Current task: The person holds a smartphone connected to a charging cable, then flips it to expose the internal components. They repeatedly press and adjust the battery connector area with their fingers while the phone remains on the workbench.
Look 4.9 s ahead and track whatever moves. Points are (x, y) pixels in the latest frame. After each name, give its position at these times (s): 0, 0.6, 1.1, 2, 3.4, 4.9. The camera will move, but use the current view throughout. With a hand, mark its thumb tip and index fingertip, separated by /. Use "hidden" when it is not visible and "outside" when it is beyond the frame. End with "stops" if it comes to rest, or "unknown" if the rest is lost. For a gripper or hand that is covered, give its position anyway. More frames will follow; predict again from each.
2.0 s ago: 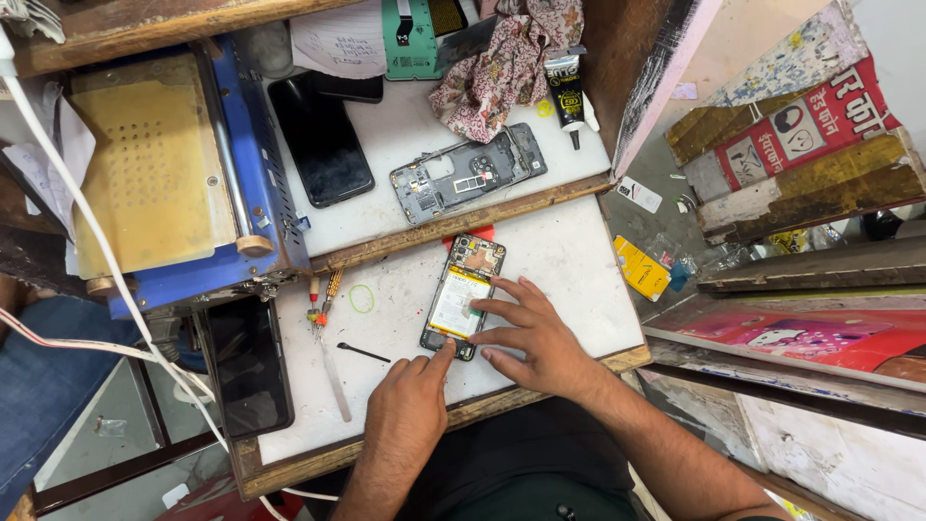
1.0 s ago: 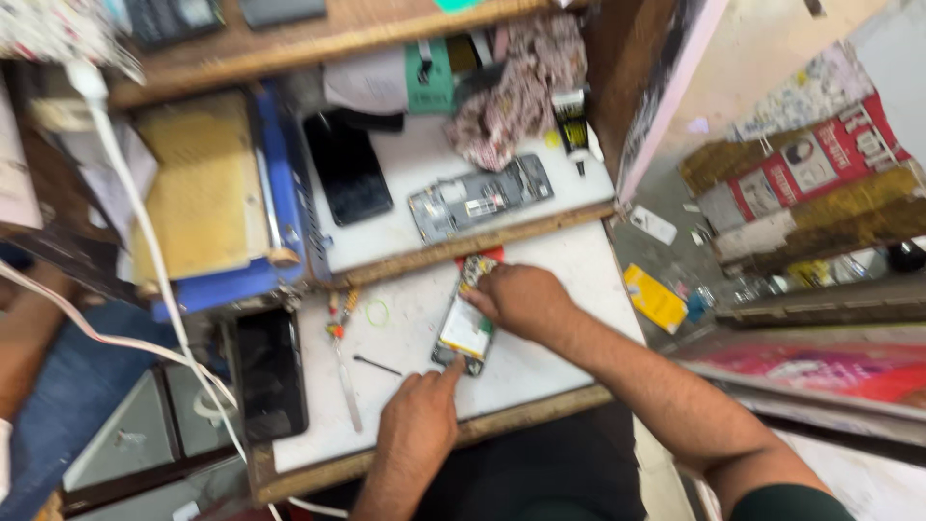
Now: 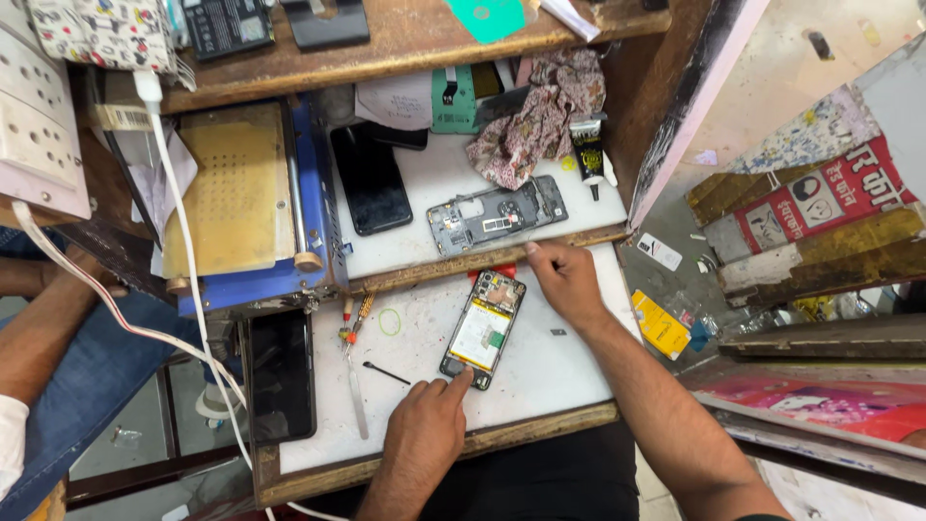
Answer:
left hand: (458, 409)/(465, 371) (457, 406)/(464, 370) (457, 407)/(464, 371) (454, 416)/(468, 374) (482, 422)/(464, 373) (462, 411)/(419, 362)
right hand: (526, 245)/(530, 265) (523, 252)/(524, 277) (526, 275)/(529, 265) (523, 302)/(514, 289) (484, 384)/(488, 376) (474, 380)/(481, 369)

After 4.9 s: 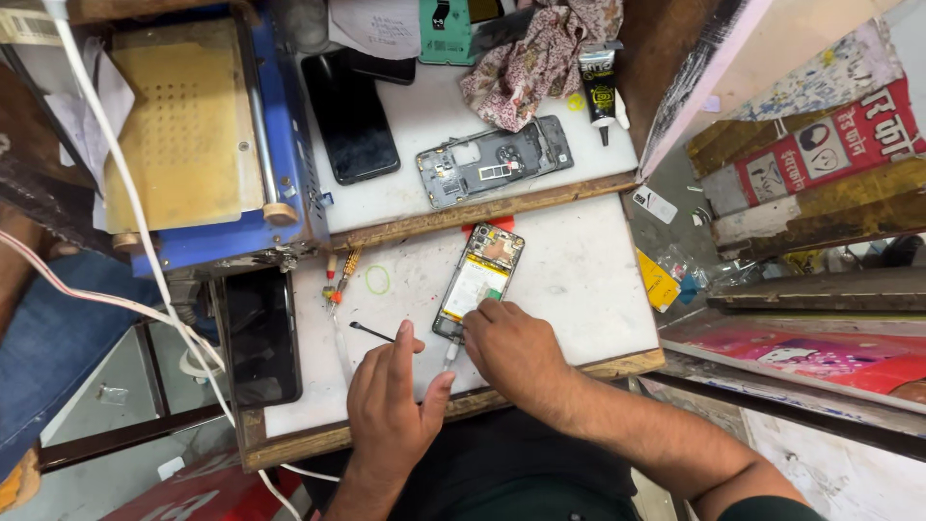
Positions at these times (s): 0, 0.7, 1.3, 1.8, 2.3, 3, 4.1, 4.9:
small black phone speaker cover: (451, 327) (508, 297) (554, 271) (534, 273) (518, 283) (505, 280) (490, 303) (486, 323)
left hand: (453, 372)/(408, 324) (430, 366)/(419, 330) (479, 393)/(463, 334) (473, 384)/(461, 335) (463, 381)/(443, 330) (499, 128)/outside (441, 362)/(441, 325) (471, 337)/(466, 314)
right hand: (466, 340)/(473, 328) (485, 330)/(484, 314) (566, 263)/(554, 282) (548, 271)/(540, 281) (534, 277)/(523, 276) (524, 280)/(516, 274) (507, 315)/(513, 309) (499, 330)/(501, 315)

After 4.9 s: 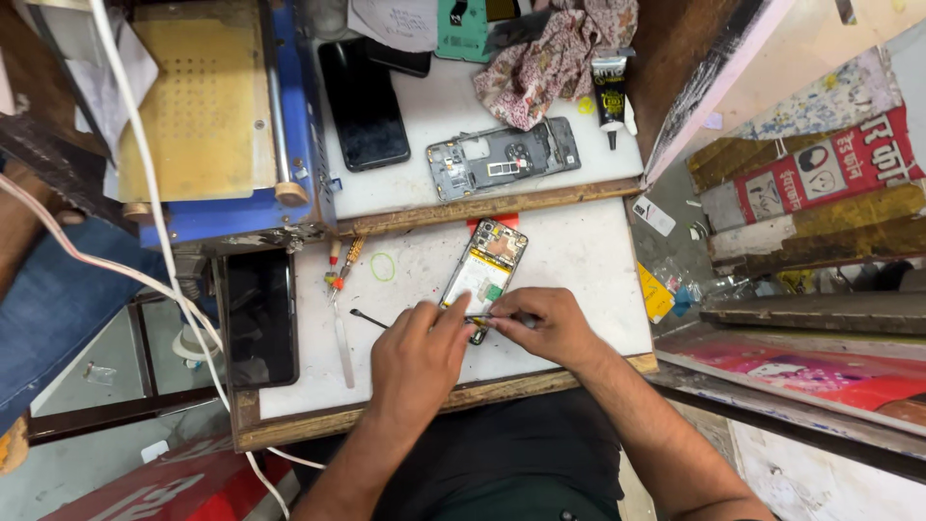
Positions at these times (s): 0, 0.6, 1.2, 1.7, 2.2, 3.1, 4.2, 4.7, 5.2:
small black phone speaker cover: (483, 318) (476, 321) (487, 291) (480, 303) (465, 331) (454, 328) stops
left hand: (468, 332)/(464, 308) (467, 325)/(454, 310) (431, 354)/(433, 314) (432, 354)/(433, 317) (453, 343)/(444, 315) (426, 345)/(436, 321) (419, 352)/(430, 323) stops
right hand: (495, 327)/(498, 313) (490, 328)/(504, 321) (501, 304)/(511, 302) (494, 317)/(505, 311) (484, 336)/(497, 328) (480, 342)/(475, 331) (479, 371)/(473, 330) stops

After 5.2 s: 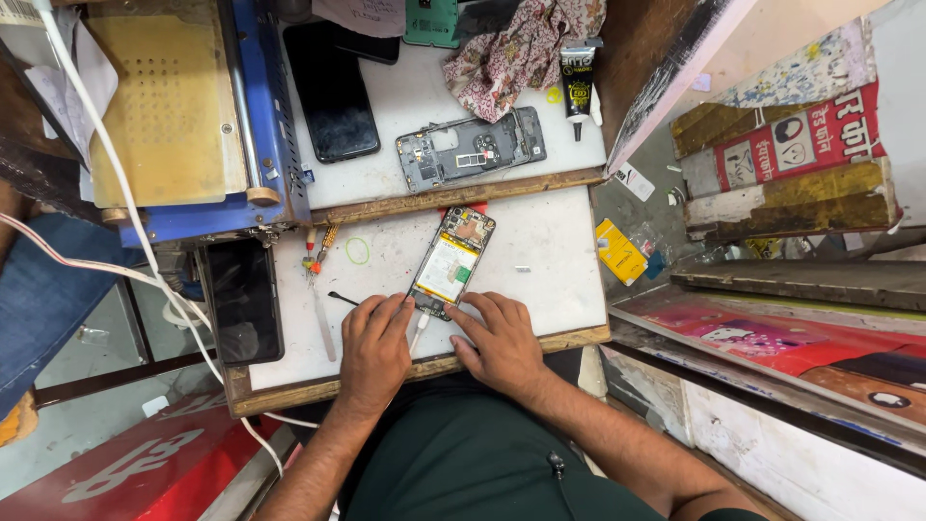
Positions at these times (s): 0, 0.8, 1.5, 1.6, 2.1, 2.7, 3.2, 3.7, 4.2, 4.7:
left hand: (400, 323)/(408, 298) (345, 367)/(315, 379) (418, 293)/(406, 297) (419, 292)/(406, 297) (421, 299)/(399, 297) (418, 294)/(395, 300) (414, 315)/(410, 299) (417, 315)/(409, 300) (416, 313)/(408, 298) (455, 312)/(429, 271)
right hand: (456, 341)/(449, 304) (460, 337)/(450, 302) (459, 336)/(452, 303) (459, 336)/(452, 301) (447, 339)/(440, 308) (453, 335)/(444, 306) (459, 326)/(450, 294) (469, 283)/(464, 246) (451, 271)/(457, 230) (452, 207)/(458, 217)

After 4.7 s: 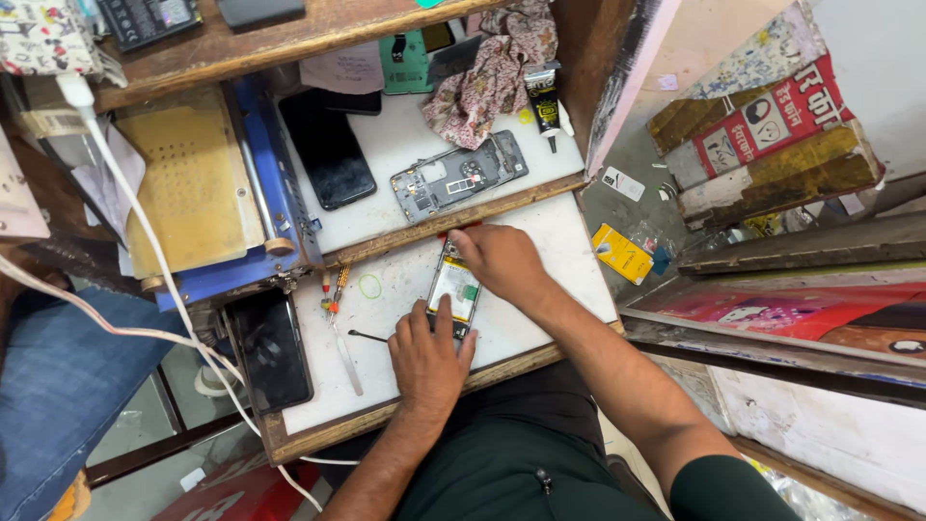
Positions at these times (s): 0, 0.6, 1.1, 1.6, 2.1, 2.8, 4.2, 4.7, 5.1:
opened smartphone with exposed battery: (456, 287) (463, 307) (462, 307) (461, 308) (462, 308) (458, 305) stops
white charging cable: (198, 347) (198, 347) (198, 347) (220, 367) (224, 367) (219, 387) (202, 351) stops
left hand: (472, 336)/(442, 300) (467, 354)/(444, 319) (468, 360)/(446, 317) (433, 379)/(422, 358) (436, 374)/(425, 357) (444, 362)/(431, 351) (439, 366)/(430, 331) stops
right hand: (453, 236)/(461, 245) (445, 261)/(470, 276) (454, 273)/(478, 284) (467, 268)/(490, 286) (464, 267)/(486, 283) (447, 346)/(456, 274) (529, 279)/(529, 258) (543, 266)/(543, 251) (524, 270)/(484, 267)

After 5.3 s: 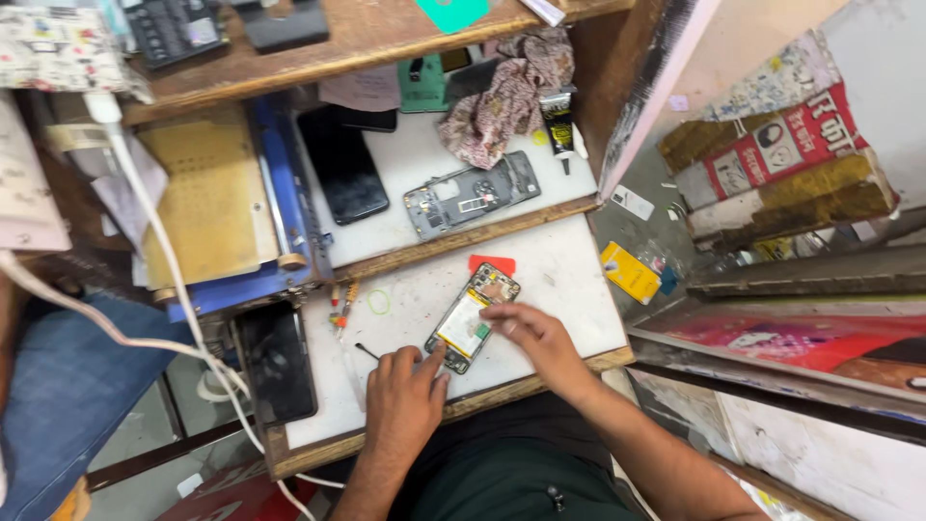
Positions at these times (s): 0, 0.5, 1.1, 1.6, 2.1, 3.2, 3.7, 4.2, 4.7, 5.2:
right hand: (502, 328)/(488, 306) (455, 377)/(452, 319) (461, 339)/(465, 300) (448, 288)/(469, 299) (451, 288)/(469, 299) (485, 289)/(489, 296) (561, 253)/(498, 233) (545, 258)/(495, 246) (558, 278)/(523, 298) (541, 293)/(497, 283)

